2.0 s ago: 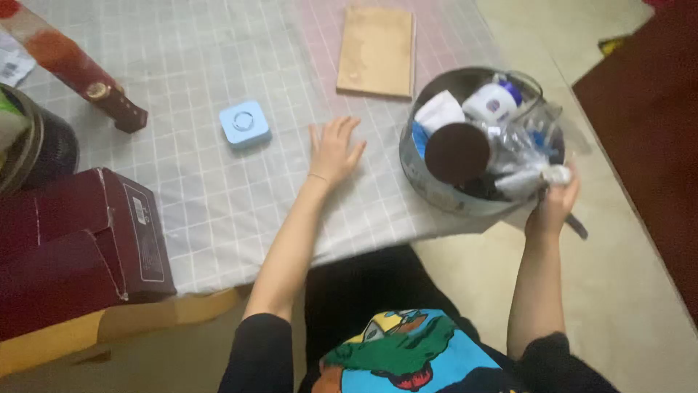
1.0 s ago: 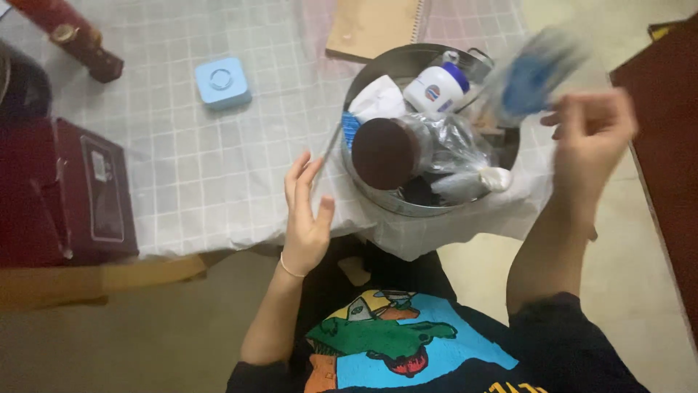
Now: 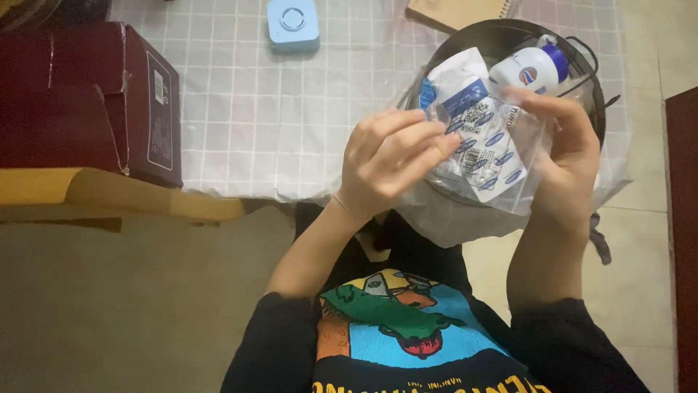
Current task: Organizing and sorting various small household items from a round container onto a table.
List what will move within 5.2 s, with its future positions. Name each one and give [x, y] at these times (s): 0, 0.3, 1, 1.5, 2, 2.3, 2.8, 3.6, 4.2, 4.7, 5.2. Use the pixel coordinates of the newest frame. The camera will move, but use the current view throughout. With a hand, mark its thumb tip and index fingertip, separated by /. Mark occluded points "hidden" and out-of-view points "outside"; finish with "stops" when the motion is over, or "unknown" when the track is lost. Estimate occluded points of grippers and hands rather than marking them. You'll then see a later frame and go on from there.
clear bag of blue Yumy packets: [487, 142] [482, 139] [465, 121] [474, 131] [477, 146] [461, 113] [460, 168] [270, 68] [230, 93] stops
jar with brown lid: [474, 112] [474, 112] [474, 112] [474, 112] [474, 112] [474, 112] [474, 112] [474, 112] [478, 105] [337, 54] [281, 74]
knotted plastic bag with dark contents: [559, 148] [559, 148] [559, 148] [559, 148] [559, 148] [559, 148] [559, 148] [559, 148] [542, 141] [535, 138] [582, 135]
left hand: [443, 142]/[457, 135] [443, 147]/[455, 139] [437, 138]/[432, 126] [445, 155]/[440, 145] [452, 172]/[448, 146] [432, 137]/[427, 114] [431, 155]/[433, 134] [264, 85]/[218, 61] [495, 162]/[498, 88] [367, 87]/[332, 19] [389, 136]/[364, 72]
right hand: [515, 129]/[528, 105] [548, 141]/[545, 92] [548, 125]/[533, 81] [507, 136]/[503, 111] [511, 130]/[505, 139] [495, 130]/[498, 90] [471, 133]/[465, 117] [617, 174]/[633, 174] [542, 168]/[583, 148] [554, 176]/[583, 157] [621, 174]/[635, 159]

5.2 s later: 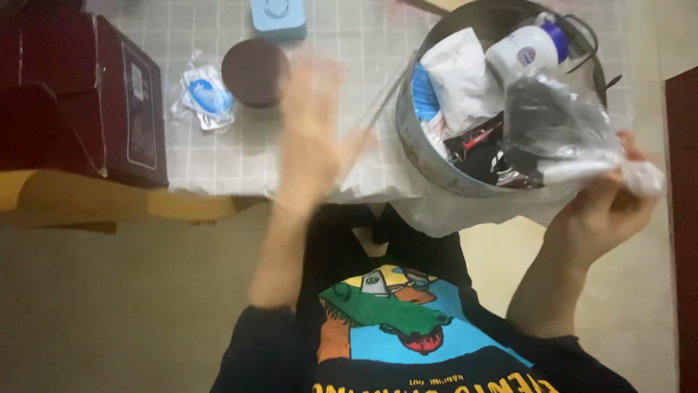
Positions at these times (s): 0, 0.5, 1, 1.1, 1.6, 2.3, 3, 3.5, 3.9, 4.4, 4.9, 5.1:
round metal tin: [502, 98] [502, 98] [502, 98] [502, 98] [485, 87] [492, 77] stops
knotted plastic bag with dark contents: [562, 131] [384, 85] [366, 8] [369, 13] outside stops
white bottle with blue cap: [528, 53] [528, 53] [528, 53] [528, 53] [528, 53] [473, 30] [382, 51] stops
clear plastic bag with orange items: [561, 94] [561, 94] [561, 94] [561, 94] [561, 94] [561, 94] [561, 94] [541, 60] [545, 58] [565, 34] [533, 117] [519, 137]
left hand: [370, 136]/[338, 71] [369, 112]/[313, 67] [372, 23]/[306, 3] [400, 45]/[365, 6] [416, 51]/[410, 27] [406, 42]/outside [395, 79]/[391, 16] [395, 78]/[389, 13] [392, 86]/[395, 30] stops
right hand: [605, 169]/[620, 152] [534, 201]/[534, 191] [565, 162]/[558, 141] [563, 153]/[551, 136] [533, 84]/[581, 40] [462, 79]/[500, 29] [543, 81]/[566, 46] [555, 58]/[583, 22] [570, 78]/[569, 57] [615, 4]/[622, 3] [576, 16]/[584, 3] [507, 114]/[519, 62]

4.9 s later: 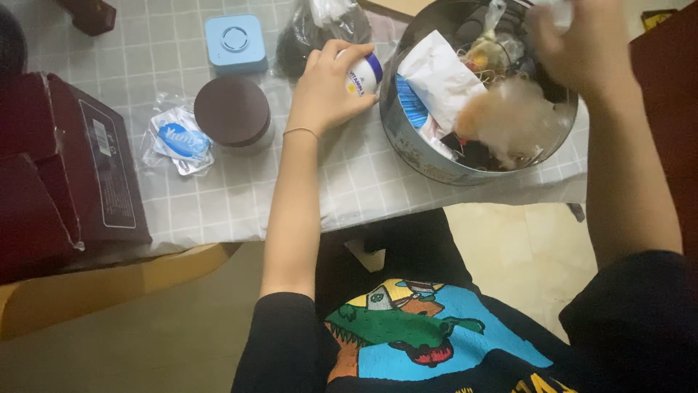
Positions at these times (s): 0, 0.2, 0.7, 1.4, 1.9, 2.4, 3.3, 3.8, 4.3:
white bottle with blue cap: [357, 75] [357, 74] [358, 76] [364, 80] [364, 80] [363, 77] [364, 77] [371, 81] [368, 83]
clear plastic bag with orange items: [513, 118] [503, 139] [557, 75] [545, 111] [526, 107] [540, 111] [538, 129] [537, 140] [537, 140]
left hand: [370, 99]/[369, 48] [371, 100]/[369, 49] [374, 101]/[371, 49] [379, 104]/[375, 50] [380, 104]/[375, 51] [379, 102]/[374, 52] [381, 99]/[368, 58] [386, 104]/[371, 66] [385, 100]/[373, 66]
right hand: [539, 17]/[545, 4] [487, 118]/[491, 67] [627, 42]/[613, 37] [606, 67]/[604, 40] [502, 75]/[488, 70] [532, 75]/[531, 55] unknown

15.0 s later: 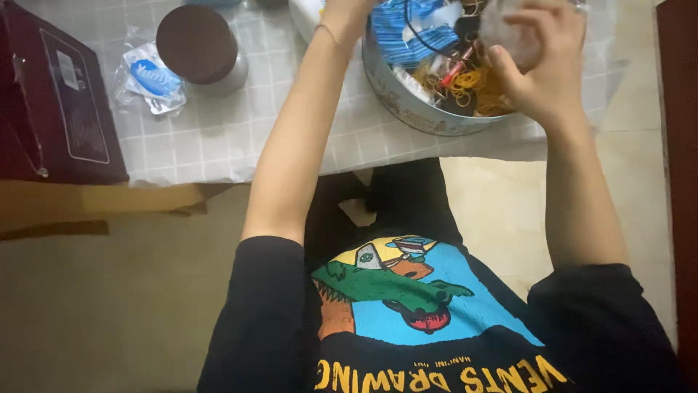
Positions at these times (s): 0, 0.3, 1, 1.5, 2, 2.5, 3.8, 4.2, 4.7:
round metal tin: [464, 49] [464, 49] [464, 49] [484, 40] [433, 79] [448, 42] [491, 143] [488, 38] [518, 25]
white bottle with blue cap: [311, 16] [311, 16] [331, 8] [294, 1] stops
clear plastic bag with orange items: [523, 38] [511, 35] [526, 30] [565, 28] stops
right hand: [501, 60]/[513, 34] [526, 49]/[539, 27] [542, 50]/[546, 39] [557, 93]/[572, 59] [526, 142]/[546, 85] [540, 93]/[561, 30] [617, 160]/[604, 149] [616, 83]/[583, 49] [622, 57]/[605, 24]

